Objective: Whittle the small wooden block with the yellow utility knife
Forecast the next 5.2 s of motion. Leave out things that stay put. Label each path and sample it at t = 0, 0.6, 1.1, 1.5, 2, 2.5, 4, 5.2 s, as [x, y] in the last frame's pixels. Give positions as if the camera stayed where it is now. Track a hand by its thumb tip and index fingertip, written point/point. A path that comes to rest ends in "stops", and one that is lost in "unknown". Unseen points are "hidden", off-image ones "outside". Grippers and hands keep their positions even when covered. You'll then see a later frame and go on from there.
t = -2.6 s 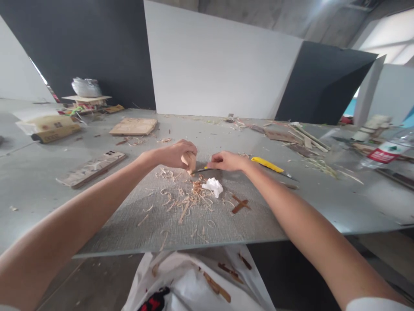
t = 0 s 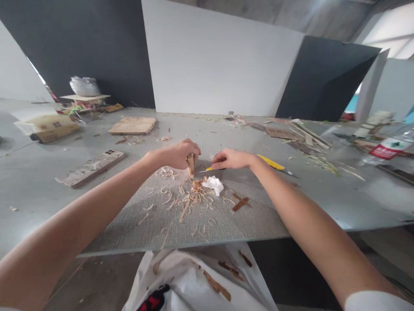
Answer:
slim yellow utility knife: [211, 168] [210, 168] [208, 169] [219, 170] [212, 166] [210, 168] [209, 166] [210, 170]

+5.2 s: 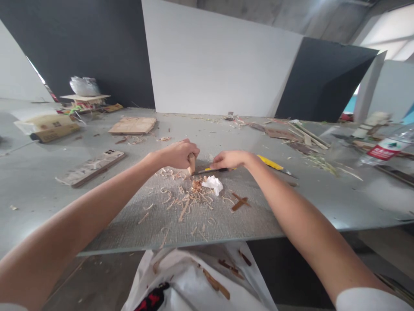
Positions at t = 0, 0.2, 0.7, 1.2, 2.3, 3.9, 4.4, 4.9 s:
slim yellow utility knife: [210, 169] [219, 171] [211, 168] [209, 170] [213, 171] [209, 169] [207, 171] [216, 170]
left hand: [185, 159]/[189, 161] [183, 161]/[189, 164] [187, 161]/[194, 168] [190, 161]/[193, 168] [186, 161]/[193, 166] [189, 161]/[192, 170] [190, 160]/[191, 168] [185, 159]/[192, 163]
right hand: [210, 169]/[219, 172] [220, 171]/[222, 174] [213, 167]/[214, 171] [210, 171]/[218, 173] [216, 173]/[211, 173] [210, 170]/[217, 173] [209, 171]/[213, 175] [221, 173]/[213, 171]

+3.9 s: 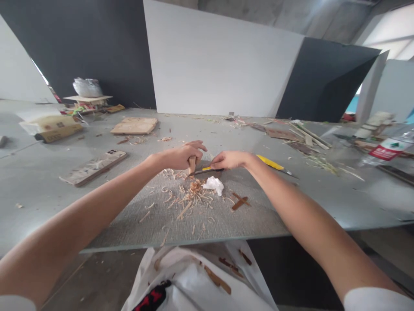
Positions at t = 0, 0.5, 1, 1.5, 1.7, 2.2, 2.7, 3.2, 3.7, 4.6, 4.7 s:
slim yellow utility knife: [209, 168] [207, 170] [216, 170] [212, 167] [212, 166] [210, 166] [210, 169] [217, 167] [214, 166] stops
right hand: [210, 169]/[217, 173] [209, 171]/[213, 175] [221, 172]/[213, 171] [217, 168]/[208, 166] [216, 167]/[208, 167] [213, 168]/[210, 170] [213, 170]/[215, 174] [220, 168]/[227, 174] [217, 167]/[209, 166] stops

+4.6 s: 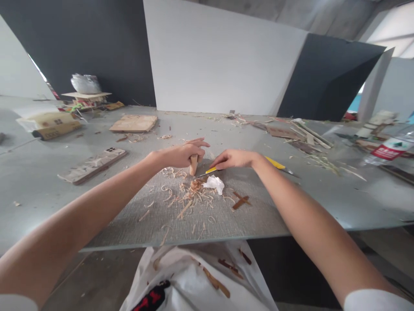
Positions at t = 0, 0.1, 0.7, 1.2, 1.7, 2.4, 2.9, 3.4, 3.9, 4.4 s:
right hand: [217, 171]/[209, 169] [219, 169]/[210, 168] [218, 170]/[210, 168] [217, 169]/[209, 168] [214, 168]/[216, 173] [213, 168]/[214, 171] [217, 169]/[211, 169] [217, 166]/[211, 165] [212, 168]/[208, 168] [217, 166]/[211, 166]

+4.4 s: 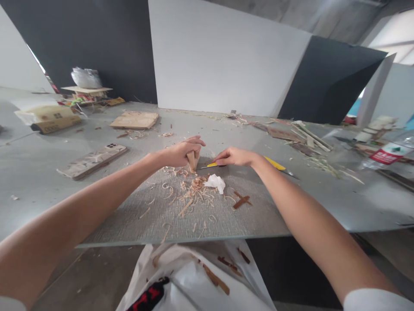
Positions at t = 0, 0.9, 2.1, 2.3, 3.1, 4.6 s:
slim yellow utility knife: [213, 164] [202, 168] [210, 167] [216, 165] [209, 166] [219, 163]
right hand: [217, 165]/[212, 164] [204, 168]/[206, 171] [215, 167]/[212, 169] [218, 165]/[214, 165] [212, 166]/[214, 169] [223, 164]/[221, 164]

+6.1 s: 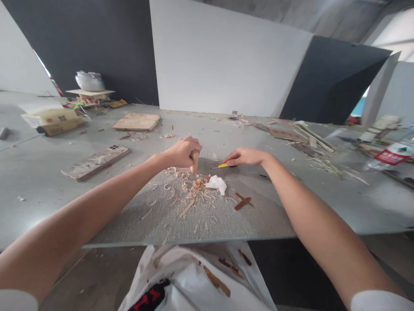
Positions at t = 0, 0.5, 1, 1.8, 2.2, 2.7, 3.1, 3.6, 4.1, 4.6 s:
slim yellow utility knife: [224, 165] [219, 168] [218, 168] [212, 170] [225, 168] [219, 165] [219, 164] [220, 164] [220, 162] [215, 164]
left hand: [188, 158]/[193, 159] [189, 159]/[198, 165] [189, 162]/[199, 167] [193, 163]/[199, 170] [191, 162]/[198, 168] [195, 158]/[198, 159] [199, 160]/[197, 155] [203, 160]/[198, 155] stops
right hand: [227, 166]/[221, 165] [223, 168]/[216, 166] [222, 169]/[215, 167] [215, 168]/[214, 170] [228, 168]/[223, 168] [222, 165]/[217, 164] [221, 164]/[218, 165] [224, 164]/[220, 164] [222, 163]/[218, 162] [218, 164]/[215, 164]

